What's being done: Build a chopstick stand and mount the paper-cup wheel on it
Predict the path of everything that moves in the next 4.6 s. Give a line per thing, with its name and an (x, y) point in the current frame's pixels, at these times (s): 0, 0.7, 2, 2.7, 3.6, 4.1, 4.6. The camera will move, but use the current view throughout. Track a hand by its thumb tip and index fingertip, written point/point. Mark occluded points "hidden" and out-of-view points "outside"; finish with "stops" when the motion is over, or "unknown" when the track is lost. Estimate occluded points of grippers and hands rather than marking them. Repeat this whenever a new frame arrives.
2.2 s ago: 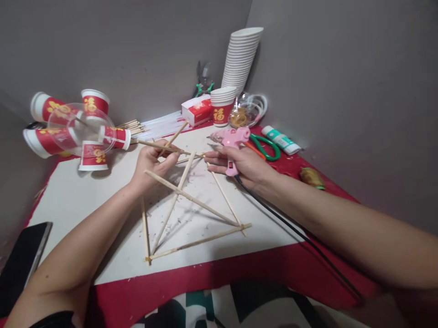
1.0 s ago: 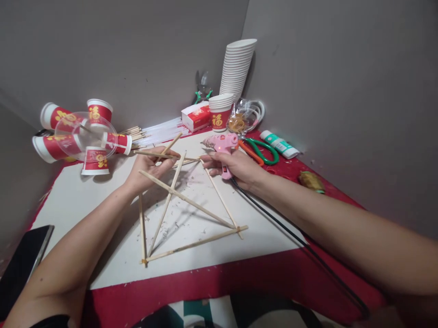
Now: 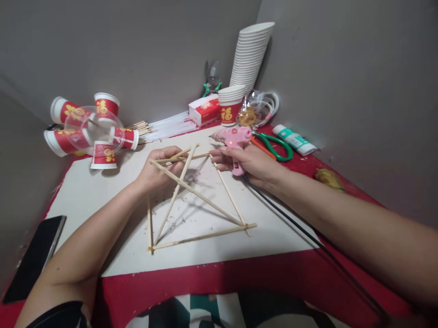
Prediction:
pink hot glue gun: (236, 140) (241, 137) (236, 148) (236, 149) (236, 149) (245, 148) (316, 158)
left hand: (187, 163)/(189, 162) (185, 162)/(188, 163) (187, 162)/(190, 161) (185, 161)/(190, 160) (191, 157)/(190, 159) stops
right hand: (217, 152)/(214, 148) (219, 148)/(224, 151) (218, 157)/(233, 170) (220, 157)/(235, 169) (219, 158)/(226, 166) (230, 162)/(222, 162) (279, 177)/(258, 172)

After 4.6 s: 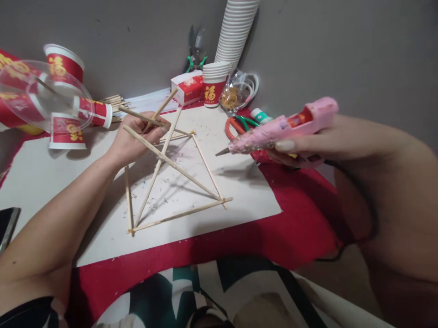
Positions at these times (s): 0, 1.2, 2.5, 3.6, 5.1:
pink hot glue gun: (291, 129) (258, 171) (243, 178) stops
wooden chopstick stand: (168, 163) (169, 164) (172, 161) (174, 160) (177, 155)
left hand: (173, 131)/(168, 132) (170, 130)/(168, 132) (167, 128)/(169, 130) (148, 135)/(151, 126) (128, 154)/(125, 149)
right hand: (257, 149)/(237, 149) (241, 180)/(248, 179) (195, 134)/(191, 138) (187, 136)/(189, 136) (188, 137)/(192, 137)

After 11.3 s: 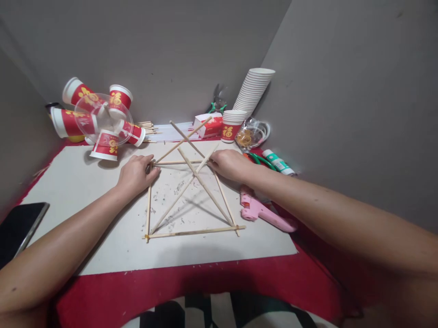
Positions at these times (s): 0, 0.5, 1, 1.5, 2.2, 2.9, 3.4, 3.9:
pink hot glue gun: (259, 209) (259, 209) (259, 209) (259, 209) (259, 209) (260, 206) (276, 198) (329, 220)
wooden chopstick stand: (194, 176) (192, 174) (189, 173) (196, 185) (195, 182) (215, 183) (216, 185) (218, 186)
left hand: (157, 169)/(154, 163) (157, 170)/(154, 168) (173, 173)/(175, 166) (216, 224)/(221, 210) (227, 216)/(229, 222) (222, 205)/(220, 212) (223, 207)/(222, 213) (226, 207)/(225, 213)
right hand: (209, 162)/(212, 165) (209, 161)/(213, 166) (209, 161)/(212, 166) (210, 160)/(211, 164) (213, 160)/(211, 160) (267, 215)/(271, 209) (285, 210)/(272, 196) (324, 235)/(320, 254)

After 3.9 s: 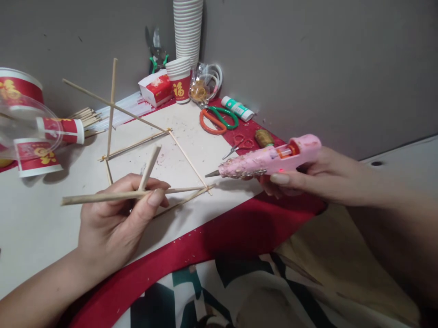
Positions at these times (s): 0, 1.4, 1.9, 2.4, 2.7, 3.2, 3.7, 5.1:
pink hot glue gun: (270, 159) hidden hidden (253, 166) (252, 168) (235, 181) stops
wooden chopstick stand: (149, 169) (148, 174) (148, 174) (148, 174) (148, 172) (148, 172) (155, 179) (153, 178)
left hand: (161, 190)/(166, 196) (162, 189)/(168, 200) (161, 191)/(168, 201) (160, 190)/(168, 200) (160, 190)/(168, 199) (160, 192)/(171, 198) (165, 196)/(175, 201) (176, 204)/(176, 190)

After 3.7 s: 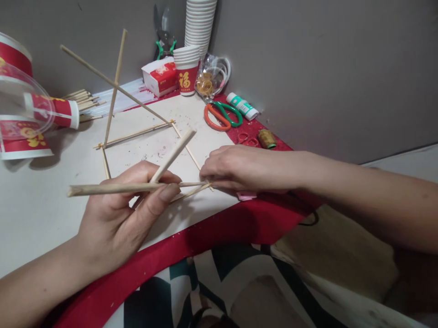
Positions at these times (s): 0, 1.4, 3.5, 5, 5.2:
pink hot glue gun: (246, 195) (246, 195) (205, 270) (159, 236) (167, 241)
wooden chopstick stand: (159, 170) (156, 169) (149, 180) (146, 190) (146, 190)
left hand: (176, 187)/(185, 194) (185, 197)/(183, 183) (111, 224)/(127, 212) (115, 226)/(130, 218) (115, 226)/(131, 219)
right hand: (211, 183)/(215, 190) (213, 182)/(206, 189) (196, 276)/(160, 265) (159, 249)/(158, 246) (171, 255)/(151, 247)

